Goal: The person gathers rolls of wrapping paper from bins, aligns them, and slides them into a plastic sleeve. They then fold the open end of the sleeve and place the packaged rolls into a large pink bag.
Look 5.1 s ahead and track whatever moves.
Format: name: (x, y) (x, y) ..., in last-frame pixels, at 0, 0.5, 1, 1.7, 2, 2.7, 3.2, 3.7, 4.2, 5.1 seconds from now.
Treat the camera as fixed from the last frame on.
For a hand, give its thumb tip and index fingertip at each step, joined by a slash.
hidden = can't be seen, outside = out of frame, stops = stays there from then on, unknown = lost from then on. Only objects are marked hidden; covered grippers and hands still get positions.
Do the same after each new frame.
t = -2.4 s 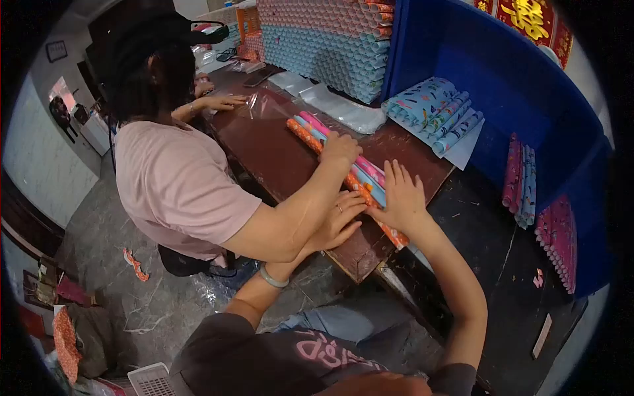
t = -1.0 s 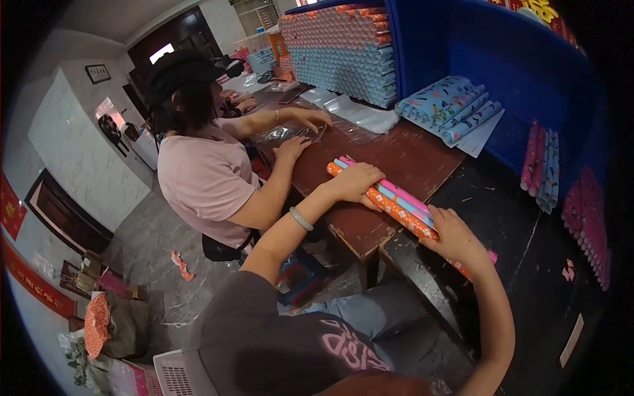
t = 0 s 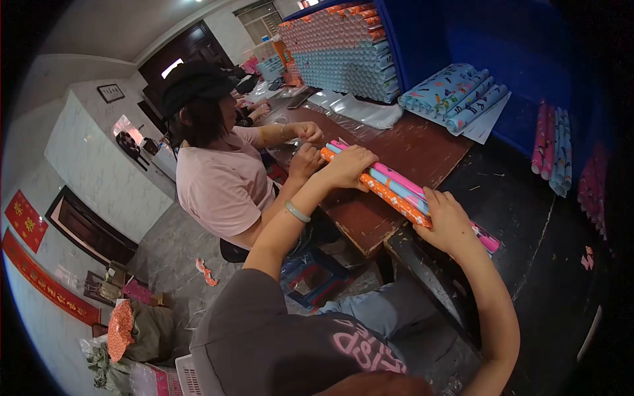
bundle of orange, blue and pink wrapping paper rolls: (398, 191) (396, 189) (395, 192) (388, 193) (388, 194) (396, 201) (445, 250) (451, 249) (468, 259) (458, 250)
clear plastic sleeve: (289, 150) hidden hidden hidden hidden hidden (339, 179) (393, 212) (398, 209) (432, 233)
left hand: (366, 188)/(376, 162) (364, 187)/(375, 162) (363, 189)/(375, 163) (357, 191)/(366, 166) (359, 193)/(367, 169) (365, 205)/(376, 177) (427, 271)/(443, 221) (387, 224)/(410, 199) (460, 282)/(478, 259) (466, 289)/(493, 256)
right hand: (420, 226)/(428, 188) (418, 225)/(427, 188) (416, 226)/(425, 190) (410, 228)/(418, 191) (411, 232)/(420, 193) (420, 241)/(428, 201) (477, 309)/(491, 261) (487, 323)/(512, 271) (499, 325)/(520, 291) (547, 309)/(549, 291)

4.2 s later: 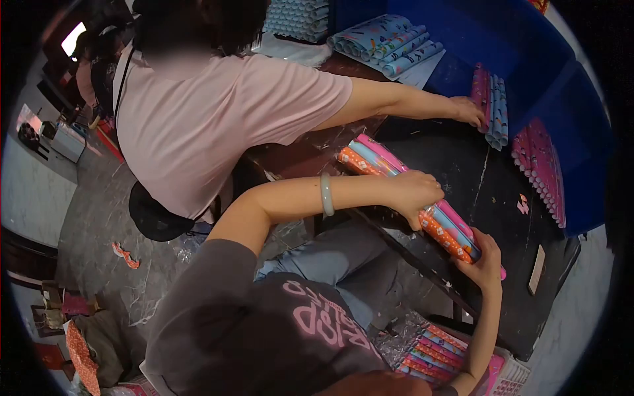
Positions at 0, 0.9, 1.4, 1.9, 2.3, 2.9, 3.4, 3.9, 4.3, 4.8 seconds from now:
bundle of orange, blue and pink wrapping paper rolls: (418, 201) (407, 192) (374, 165) (371, 168) (388, 183) (389, 182) (390, 184) (384, 186) (388, 182) (391, 183)
clear plastic sleeve: (362, 153) (386, 175) (375, 165) (371, 168) (394, 191) (396, 188) (397, 191) (390, 192) (395, 188) (397, 188)
left hand: (414, 224)/(430, 200) (421, 230)/(444, 198) (436, 250)/(460, 214) (406, 226)/(428, 195) (409, 231)/(435, 198) (415, 244)/(446, 196) (386, 207)/(409, 161) unknown
right hand: (457, 261)/(473, 229) (500, 246)/(496, 230) (481, 229)/(477, 212) (463, 244)/(474, 224) (475, 262)/(495, 249) (473, 266)/(469, 256) (463, 265)/(461, 262) (465, 257)/(460, 265) (464, 261)/(461, 268) (464, 268)/(461, 273)

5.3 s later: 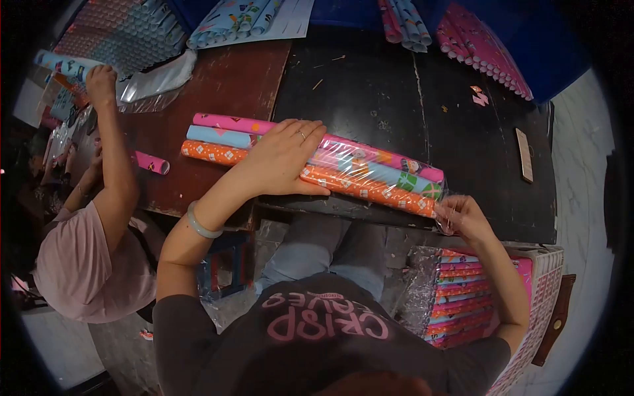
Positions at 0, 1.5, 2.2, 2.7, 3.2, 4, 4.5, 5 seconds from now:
bundle of orange, blue and pink wrapping paper rolls: (315, 160) (301, 180) (325, 218) (353, 244) (407, 300) (447, 350) hidden hidden
clear plastic sleeve: (324, 162) (308, 187) (337, 228) (360, 252) (405, 309) (441, 351) hidden hidden
left hand: (323, 188)/(322, 128) (325, 246)/(358, 194) (329, 254)/(368, 206) (337, 261)/(384, 233) (405, 303)/(416, 284) (411, 358)/(414, 353) (401, 328)/(402, 324) (344, 227)/(361, 202)
right hand: (436, 207)/(438, 218) (417, 261)/(416, 272) (431, 333)/(450, 328) (376, 313)/(368, 314) (374, 371)/(370, 365) (410, 356)/(407, 351) (409, 356)/(408, 349) (406, 329)/(398, 326)

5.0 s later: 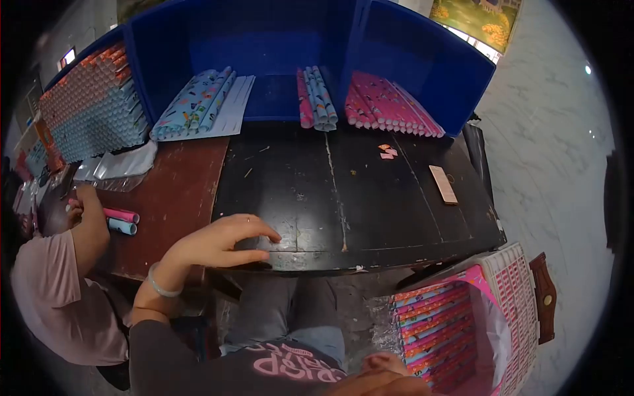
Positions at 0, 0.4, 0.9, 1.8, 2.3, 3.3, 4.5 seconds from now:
three pink wrapping paper rolls: hidden hidden hidden (384, 104) (380, 103) (380, 129) (250, 110)
left hand: (267, 258)/(277, 240) (248, 211)/(247, 202) (249, 213)/(250, 201) (250, 213)/(252, 200) (250, 216)/(251, 200) (376, 136)/(387, 154) (246, 106)/(263, 111)
right hand: (379, 369)/(371, 369) (383, 152)/(382, 148) (381, 126)/(385, 126) (383, 122)/(389, 123) (385, 121)/(388, 124) (391, 163)/(395, 166) (265, 164)/(271, 165)

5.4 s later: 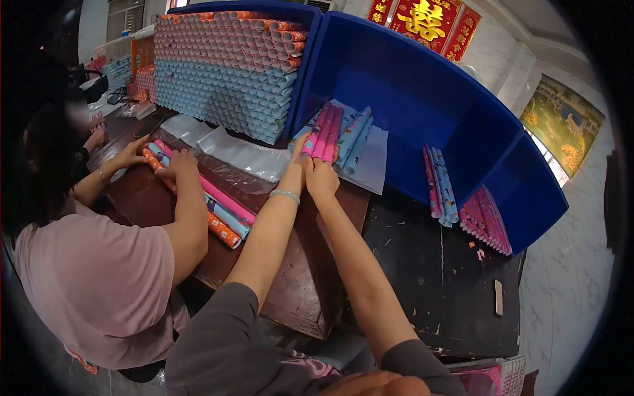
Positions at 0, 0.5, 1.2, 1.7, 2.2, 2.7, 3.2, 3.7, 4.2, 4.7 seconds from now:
three pink wrapping paper rolls: (324, 134) (322, 120) stops
pair of pink wrapping paper rolls: hidden hidden hidden hidden hidden (493, 219) (491, 217) (484, 230) (497, 263) (425, 193)
left hand: (312, 132)/(325, 134) (293, 137)/(309, 137) (286, 164)/(300, 165) (404, 187)/(404, 192) (443, 221)/(439, 212) (448, 271)/(451, 259) (449, 269)/(450, 258) (475, 251)/(469, 256) (502, 278)/(500, 282) (438, 216)/(434, 219)
right hand: (307, 157)/(312, 166) (298, 136)/(305, 146) (290, 153)/(298, 152) (426, 245)/(424, 235) (464, 253)/(466, 247) (489, 242)/(491, 241) (488, 236)/(489, 238) (483, 262)/(485, 263) (485, 318)/(488, 319) (424, 278)/(425, 280)

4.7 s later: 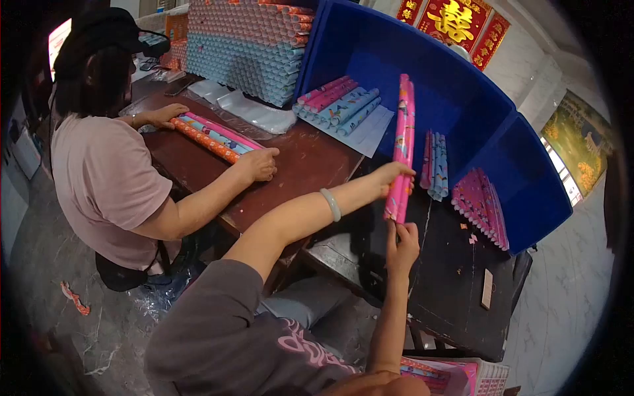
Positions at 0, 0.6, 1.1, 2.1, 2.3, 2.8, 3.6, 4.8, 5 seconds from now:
pair of pink wrapping paper rolls: (402, 148) (331, 102) (323, 85) stops
pair of pink wrapping paper rolls: hidden hidden hidden hidden hidden (495, 213) (491, 219) (385, 144) (346, 121)
left hand: (414, 172)/(412, 175) (335, 97)/(338, 108) (316, 119)/(327, 123) (355, 133)/(360, 134) (372, 128)/(376, 128) (360, 175)/(362, 177) (453, 214)/(450, 222) (375, 136)/(394, 144) (339, 115)/(353, 118)
right hand: (392, 224)/(394, 228) (323, 123)/(330, 134) (309, 94)/(313, 106) (350, 171)/(347, 165) (435, 210)/(430, 209) (492, 236)/(495, 239) (484, 246)/(487, 245) (386, 193)/(392, 187) (344, 148)/(348, 144)

